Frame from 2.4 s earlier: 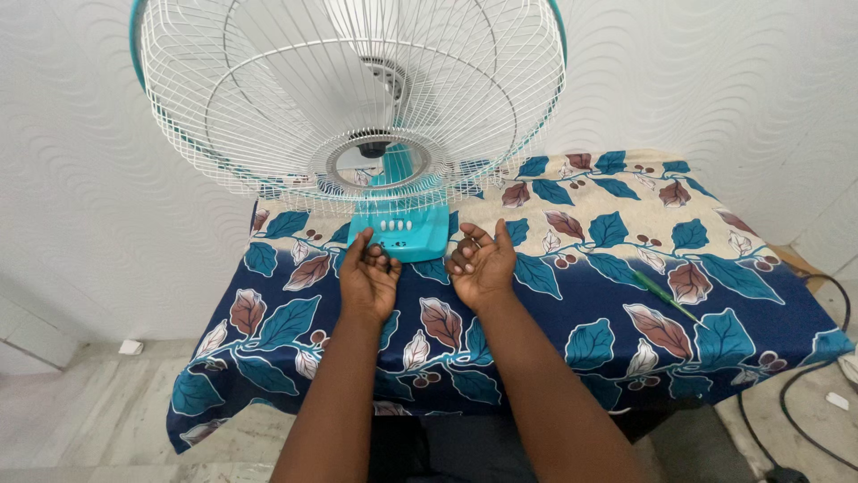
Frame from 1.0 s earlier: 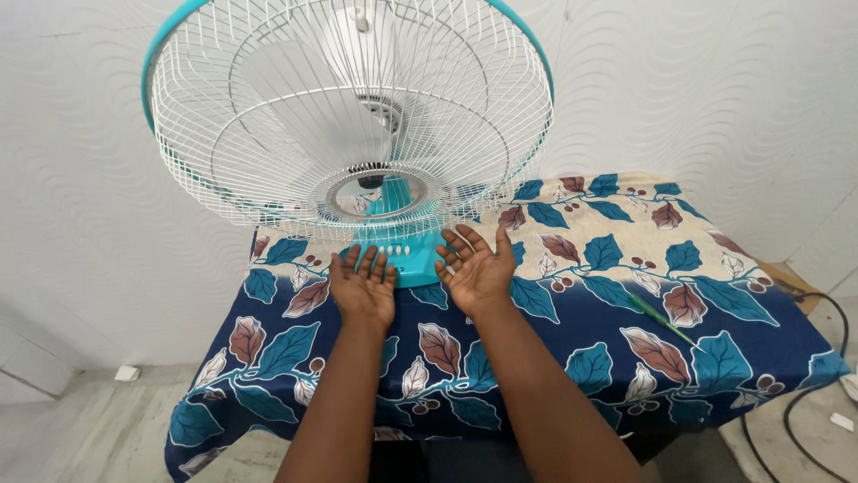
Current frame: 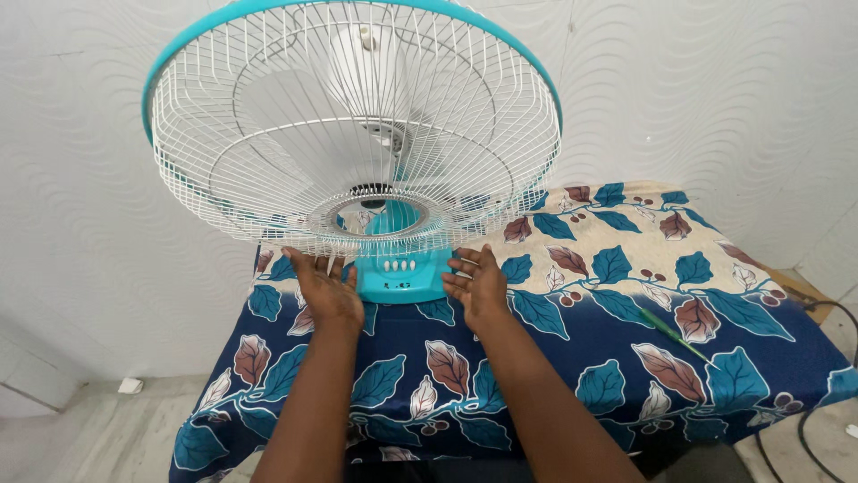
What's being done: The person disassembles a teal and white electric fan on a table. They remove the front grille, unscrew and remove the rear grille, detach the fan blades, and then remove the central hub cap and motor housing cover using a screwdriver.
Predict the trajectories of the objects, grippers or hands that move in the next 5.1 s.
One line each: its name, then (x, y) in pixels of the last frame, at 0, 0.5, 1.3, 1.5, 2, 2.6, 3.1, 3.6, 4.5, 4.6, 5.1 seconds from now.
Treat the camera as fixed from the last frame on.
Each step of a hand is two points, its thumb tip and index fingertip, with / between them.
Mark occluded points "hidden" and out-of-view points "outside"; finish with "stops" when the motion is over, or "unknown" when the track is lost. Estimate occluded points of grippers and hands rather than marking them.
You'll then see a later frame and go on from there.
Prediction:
teal and white table fan: (385, 174) (385, 174) (385, 174) (385, 174) (385, 174) (385, 167) (385, 169) (385, 169) (390, 148) (387, 146) (390, 126)
white wire front grille: (371, 181) (371, 181) (371, 181) (371, 181) (371, 181) (376, 181) (377, 183) (378, 184) (408, 157) (404, 154) (393, 115)
teal plastic rim ring: (353, 114) (353, 114) (353, 114) (353, 114) (353, 114) (350, 101) (350, 106) (350, 104) (358, 87) (355, 81) (338, 58)
left hand: (287, 255)/(303, 248) (246, 247)/(265, 232) (260, 248)/(268, 225) (261, 251)/(271, 228) (338, 249)/(329, 243) (346, 250)/(331, 233) (348, 249)/(331, 231) (355, 251)/(326, 233) (350, 246)/(343, 228) (346, 236)/(351, 234) (346, 224)/(355, 226)
right hand: (487, 247)/(458, 252) (444, 262)/(448, 265) (420, 269)/(443, 269) (411, 272)/(442, 271) (410, 274)/(438, 268) (412, 274)/(435, 270) (412, 274)/(435, 266) (410, 272)/(448, 264) (378, 259)/(409, 211) (380, 241)/(411, 201) (416, 204)/(434, 185)

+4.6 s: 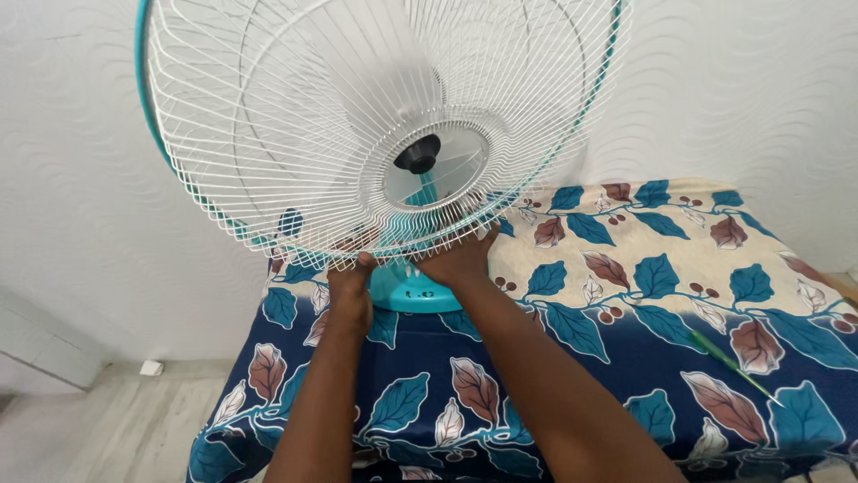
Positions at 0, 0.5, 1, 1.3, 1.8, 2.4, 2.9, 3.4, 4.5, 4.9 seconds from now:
teal and white table fan: (413, 153) (418, 130) (457, 164) (457, 199) (458, 207) (461, 207) (461, 207) (461, 207) (451, 205) (433, 199)
white wire front grille: (432, 161) (421, 117) (392, 141) (394, 185) (397, 193) (393, 191) (393, 191) (393, 191) (381, 185) (347, 184)
teal plastic rim ring: (379, 81) (361, 53) (404, 138) (419, 196) (418, 202) (417, 199) (417, 199) (417, 199) (416, 194) (396, 194)
green screwdriver: (732, 365) (732, 365) (732, 365) (732, 365) (732, 365) (732, 365) (675, 343) (600, 315) (516, 353) (490, 364)
left hand: (365, 251)/(370, 244) (367, 241)/(376, 238) (483, 273)/(495, 267) (495, 288)/(510, 282) (522, 301)/(527, 297) (565, 364)/(548, 335) (555, 371)/(548, 356) (437, 323)/(427, 306) (347, 301)/(335, 305) (340, 299)/(329, 306)
right hand: (402, 253)/(435, 208) (441, 212)/(461, 191) (551, 202)/(557, 163) (562, 214)/(557, 179) (553, 210)/(550, 175) (666, 313)/(676, 304) (686, 329)/(690, 317) (570, 278)/(577, 277) (476, 300)/(491, 314) (460, 277)/(475, 288)

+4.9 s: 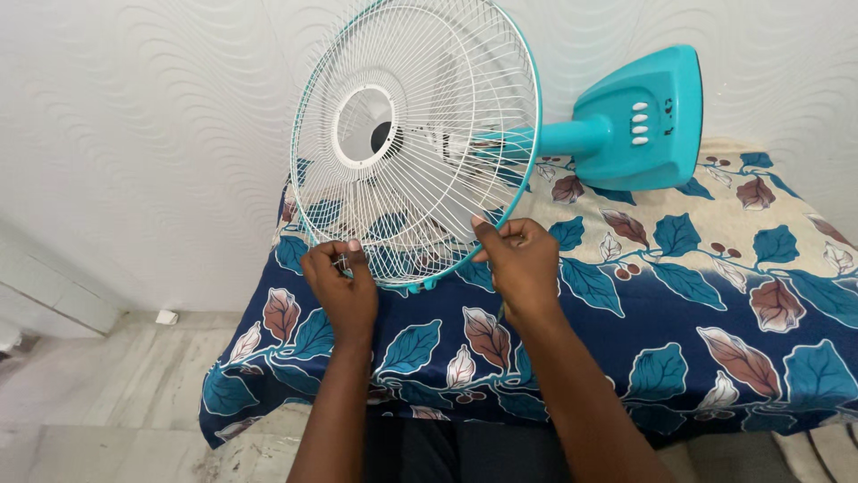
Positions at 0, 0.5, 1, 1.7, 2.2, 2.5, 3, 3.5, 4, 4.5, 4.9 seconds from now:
teal and white table fan: (453, 142) (457, 145) (455, 153) (452, 161) stops
green screwdriver: (504, 306) (496, 311) (505, 294) (480, 292) (484, 285) (484, 284) (479, 286) (476, 285) (477, 292) (520, 270) (514, 287)
left hand: (358, 243)/(347, 250) (356, 244)/(345, 255) (389, 283)/(408, 291) (412, 285)/(431, 282) (412, 286)/(431, 284) (414, 287)/(431, 284) (413, 286)/(430, 284) (414, 285)/(432, 285) (421, 288)/(432, 287) (416, 287)/(419, 285) (429, 283)/(408, 267)
right hand: (477, 223)/(491, 235) (487, 235)/(495, 238) (496, 254)/(502, 236) (482, 264)/(480, 261) (481, 268)/(485, 264) (479, 272)/(495, 256) (490, 275)/(492, 248) (486, 275)/(496, 250) (487, 274)/(488, 267) (502, 253)/(491, 260) (478, 266)/(489, 247)

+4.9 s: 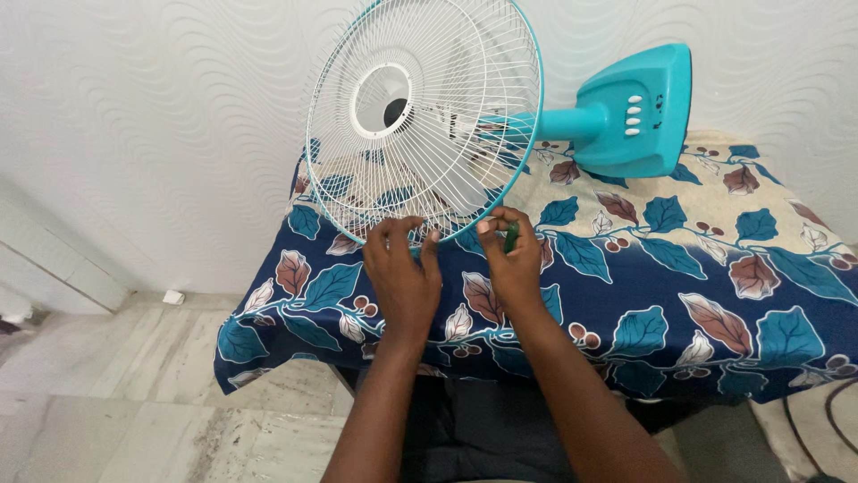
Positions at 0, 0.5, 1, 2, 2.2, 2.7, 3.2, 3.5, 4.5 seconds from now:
teal and white table fan: (459, 125) (459, 125) (459, 125) (471, 119) (471, 122) (524, 135) stops
white wire front grille: (382, 99) (387, 99) (389, 101) (382, 63) (379, 64) (427, 94) (445, 106) (474, 92) outside
teal plastic rim ring: (425, 111) (425, 111) (425, 111) (431, 110) (431, 113) (444, 128) stops
green screwdriver: (511, 239) (497, 233) (497, 230) (511, 227) (517, 233) (573, 232) (581, 219) (612, 226) outside
left hand: (435, 237)/(417, 222) (452, 233)/(407, 178) (452, 236)/(420, 176) (393, 29)/(395, 84) (409, 44)/(402, 100) (464, 78)/(450, 130) (487, 108)/(471, 146) (525, 98)/(506, 132) (841, 295)/outside
right hand: (479, 226)/(490, 213) (476, 224)/(483, 207) (482, 222)/(482, 213) (492, 213)/(482, 214) (491, 217)/(489, 221) (563, 216)/(542, 228) (589, 191)/(561, 201) (643, 187)/(609, 208) outside

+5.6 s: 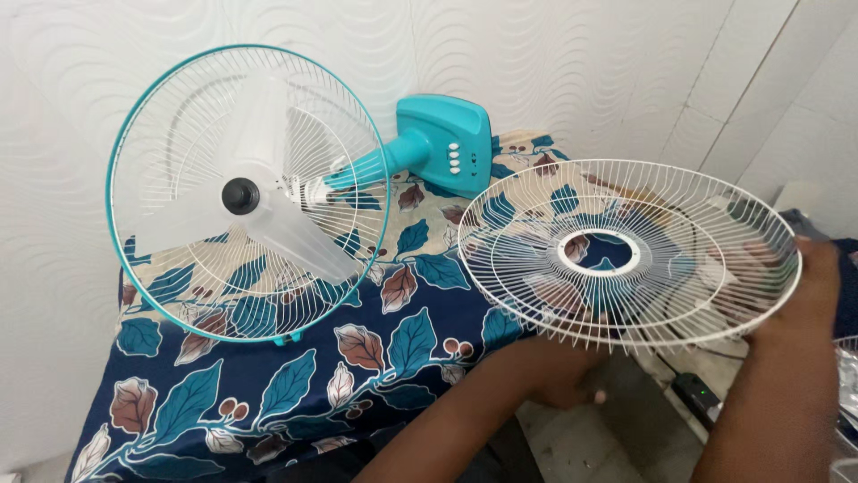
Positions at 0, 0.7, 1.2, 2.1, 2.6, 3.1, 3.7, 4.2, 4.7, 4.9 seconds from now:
teal and white table fan: (306, 192) (306, 192) (307, 173) (265, 189) (246, 205) (262, 193) stops
white wire front grille: (617, 251) (628, 250) (628, 227) (567, 177) (539, 190) stops
teal plastic rim ring: (249, 192) (249, 192) (242, 177) (229, 185) (220, 192) (240, 187) (227, 180) (237, 182) stops
green screwdriver: hidden hidden hidden (671, 226) (484, 186) (475, 182) (432, 185) (342, 288) (332, 304) (338, 299)
left hand: (604, 402)/(608, 357) (513, 145)/(516, 113) (490, 143)/(488, 115) (481, 181)/(473, 144) (132, 253)/(106, 241) (138, 300)/(119, 299) (165, 316)/(140, 323) (194, 319)/(193, 328) (202, 327)/(179, 339) (202, 329)/(182, 342)
right hand: (810, 237)/(764, 226) (805, 276)/(768, 267) (779, 263)/(757, 255) (631, 227)/(679, 251) (437, 198)/(477, 171) (437, 187)/(464, 171) (406, 193)/(438, 160) (325, 304)/(332, 279) (319, 320)/(329, 293) (320, 307)/(336, 290)

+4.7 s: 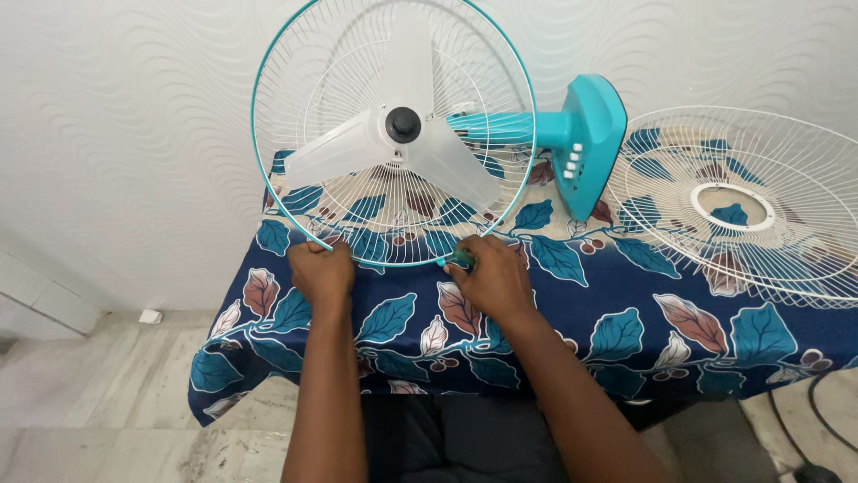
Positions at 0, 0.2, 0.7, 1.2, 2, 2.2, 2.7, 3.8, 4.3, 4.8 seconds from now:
teal plastic rim ring: (394, 121) (395, 120) (404, 144) (427, 92) (435, 139) (430, 129) (414, 131) stops
green screwdriver: (461, 259) (468, 256) (540, 208) (590, 196) (570, 216) (552, 214) (537, 216) (471, 258) stops
left hand: (341, 244)/(321, 248) (341, 246)/(323, 252) (322, 241)/(301, 240) (314, 192)/(320, 198) (360, 267)/(378, 250) (418, 261)/(434, 254) (406, 255)/(425, 253) (403, 267)/(404, 246) stops
right hand: (447, 270)/(461, 248) (450, 258)/(467, 247) (518, 204)/(522, 201) (569, 178)/(563, 177) (557, 192)/(549, 200) (537, 191)/(531, 201) (529, 199)/(513, 212) (482, 251)/(478, 252) stops

